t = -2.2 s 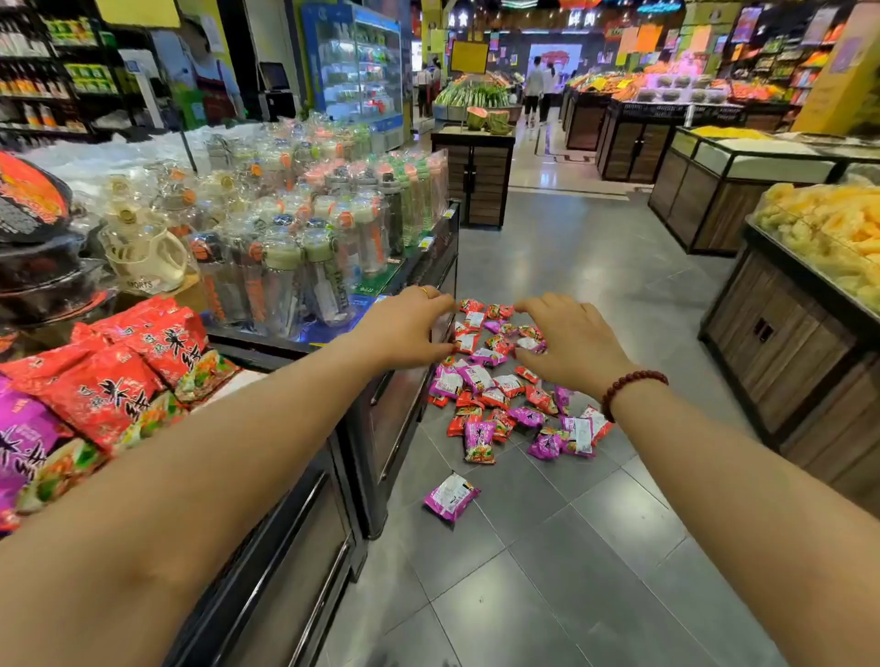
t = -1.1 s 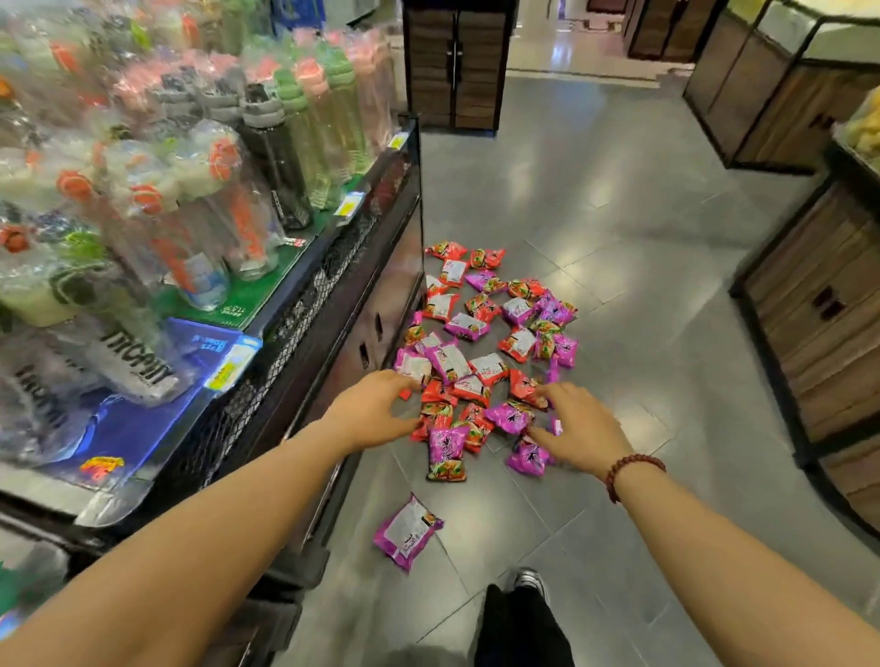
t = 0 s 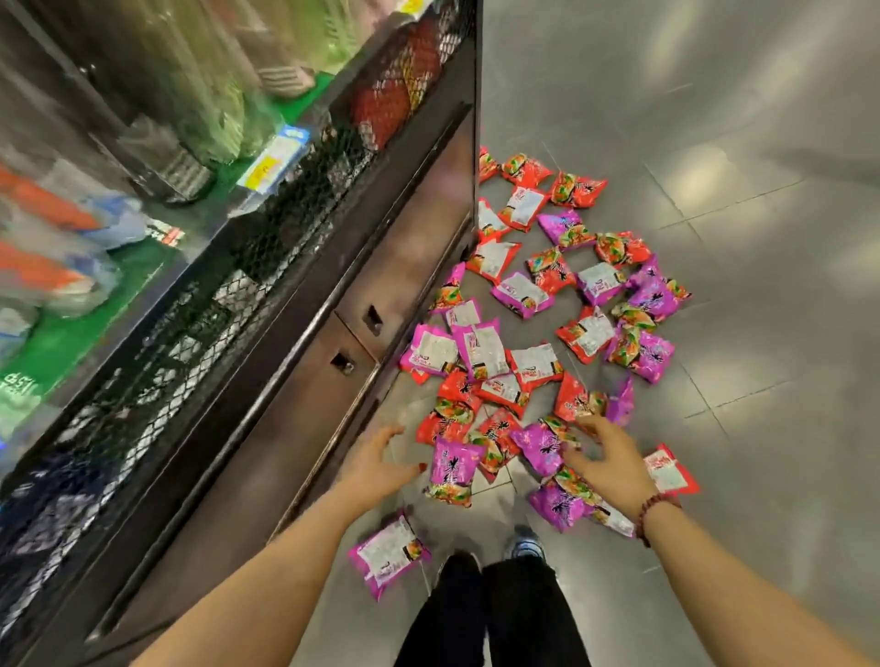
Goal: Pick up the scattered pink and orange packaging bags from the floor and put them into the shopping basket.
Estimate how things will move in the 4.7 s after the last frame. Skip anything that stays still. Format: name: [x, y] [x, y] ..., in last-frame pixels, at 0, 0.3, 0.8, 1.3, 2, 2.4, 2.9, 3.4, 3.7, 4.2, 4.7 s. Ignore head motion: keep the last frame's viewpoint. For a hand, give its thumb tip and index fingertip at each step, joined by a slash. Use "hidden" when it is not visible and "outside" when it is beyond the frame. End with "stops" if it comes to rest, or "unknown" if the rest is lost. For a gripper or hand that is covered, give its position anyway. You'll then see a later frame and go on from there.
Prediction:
pink noodle bag: [452, 472] [452, 472] [454, 469] [452, 469] [385, 503] outside hidden hidden hidden hidden hidden
pink noodle bag: [545, 444] [545, 444] [542, 443] [538, 446] [492, 486] outside outside hidden hidden hidden hidden
left hand: [417, 468]/[403, 430] [451, 472]/[424, 443] [457, 477]/[435, 454] [455, 469]/[443, 463] [393, 500]/[376, 488] outside unknown
right hand: [558, 454]/[569, 426] [555, 445]/[568, 428] [533, 441]/[560, 432] [532, 444]/[552, 426] [482, 505]/[478, 430] [363, 663]/[321, 649] unknown

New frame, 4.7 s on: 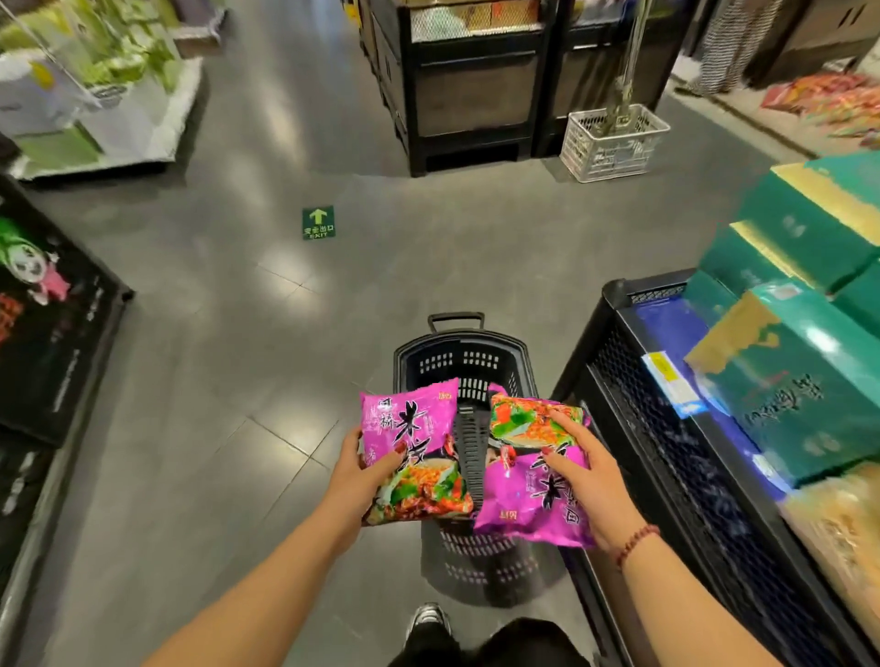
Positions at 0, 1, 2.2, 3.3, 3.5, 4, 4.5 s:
pink noodle bag: [414, 452] [433, 373] [443, 418] [437, 401] stops
pink noodle bag: [536, 468] [515, 361] [470, 413] [471, 402] stops
left hand: [406, 451]/[380, 427] [432, 365]/[412, 361] [439, 416]/[426, 406] [455, 397]/[450, 379] [455, 393]/[451, 375] [467, 386]/[478, 377] outside
right hand: [540, 458]/[545, 415] [519, 359]/[525, 333] [473, 413]/[472, 397] [468, 395]/[472, 379] [473, 384]/[475, 370] [511, 432]/[530, 416] outside

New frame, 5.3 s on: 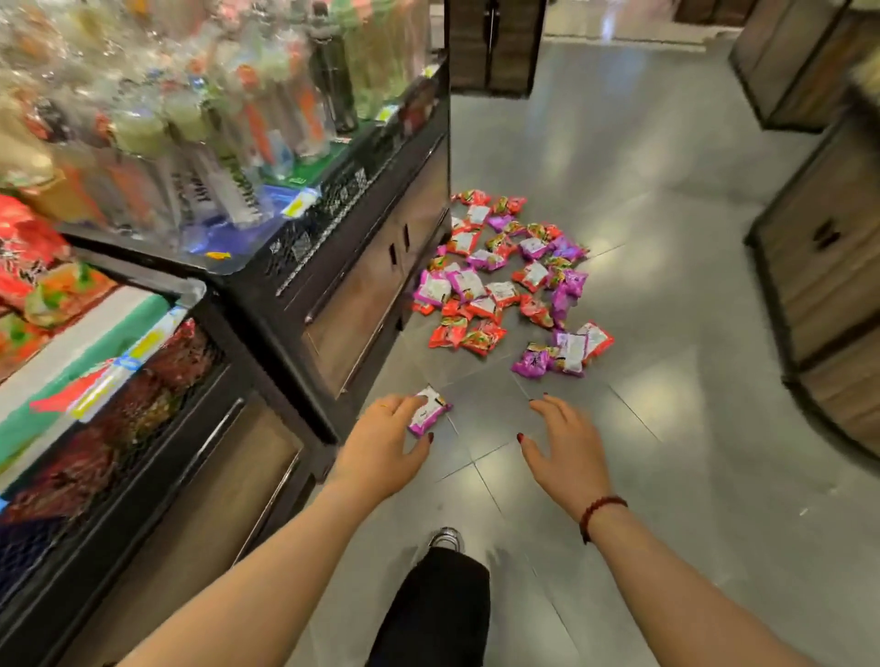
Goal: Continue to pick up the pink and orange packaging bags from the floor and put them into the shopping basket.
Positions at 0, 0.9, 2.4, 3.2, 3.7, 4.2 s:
pink noodle bag: [533, 362] [533, 362] [538, 364] [532, 319] [532, 227] [561, 233]
pink noodle bag: [568, 352] [568, 352] [569, 346] [565, 293] [573, 189] [581, 170]
left hand: [427, 435]/[422, 399] [562, 227]/[553, 219] [540, 356]/[535, 341] [533, 306]/[526, 293] [535, 206]/[523, 194] [568, 207]/[546, 194]
right hand: [521, 433]/[530, 402] [629, 249]/[634, 239] [564, 354]/[572, 339] [559, 301]/[563, 288] [570, 201]/[567, 183] [586, 186]/[564, 163]

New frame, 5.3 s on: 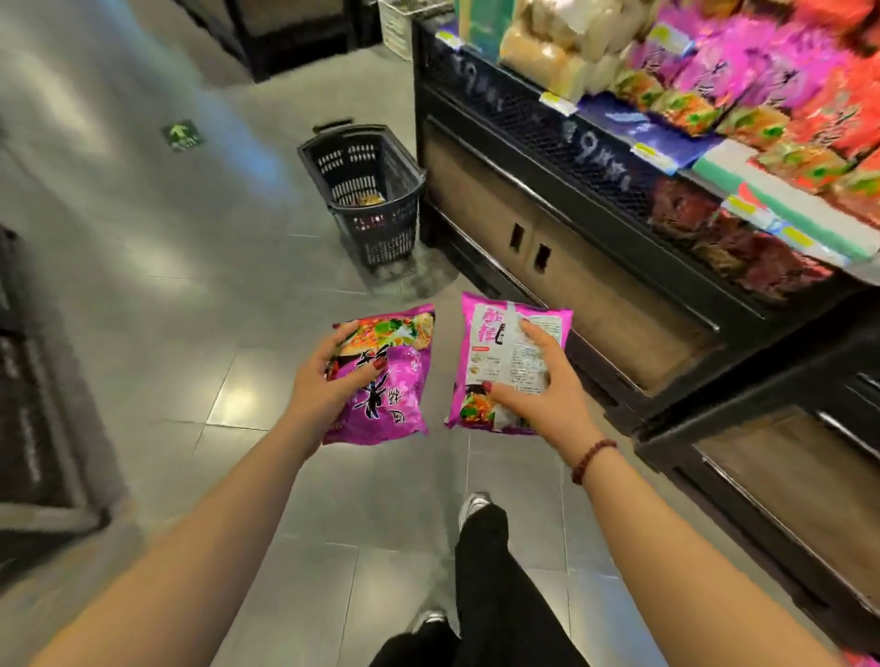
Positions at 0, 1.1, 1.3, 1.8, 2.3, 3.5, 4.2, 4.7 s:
pink noodle bag: [381, 375] [328, 126] [322, 93] [328, 85] [326, 109] [356, 223] [361, 224] [352, 207]
pink noodle bag: [506, 364] [406, 102] [393, 78] [381, 69] [369, 94] [380, 213] [379, 213] [376, 206]
left hand: [383, 362]/[362, 323] [326, 113]/[307, 100] [320, 82]/[305, 69] [326, 76]/[311, 69] [325, 103]/[314, 95] [361, 223]/[347, 214] [366, 226]/[355, 211] [350, 164]/[347, 157]
right hand: [489, 387]/[519, 327] [398, 115]/[407, 85] [385, 90]/[394, 64] [376, 75]/[380, 62] [363, 98]/[369, 88] [378, 223]/[378, 207] [379, 221]/[376, 207] [366, 173]/[370, 167]

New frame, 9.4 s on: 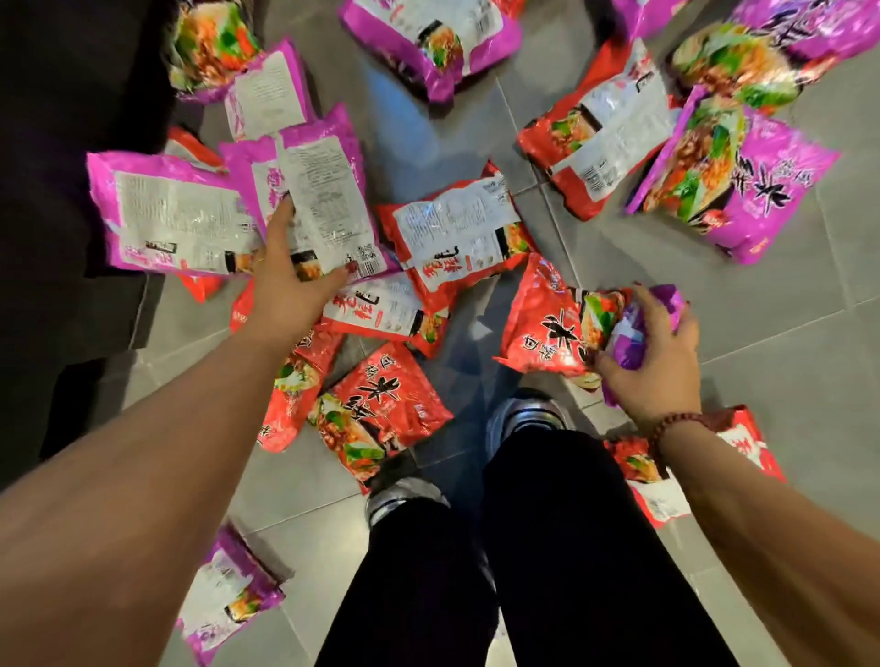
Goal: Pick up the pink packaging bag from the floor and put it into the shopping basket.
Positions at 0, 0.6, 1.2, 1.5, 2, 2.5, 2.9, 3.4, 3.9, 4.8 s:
pink noodle bag: [311, 199] [274, 271] hidden hidden hidden hidden hidden hidden hidden hidden
pink noodle bag: [641, 337] [648, 289] hidden hidden hidden hidden hidden hidden hidden hidden
left hand: [346, 273]/[291, 205] [279, 337]/[245, 242] unknown
right hand: [594, 354]/[630, 291] [690, 340]/[747, 175] unknown

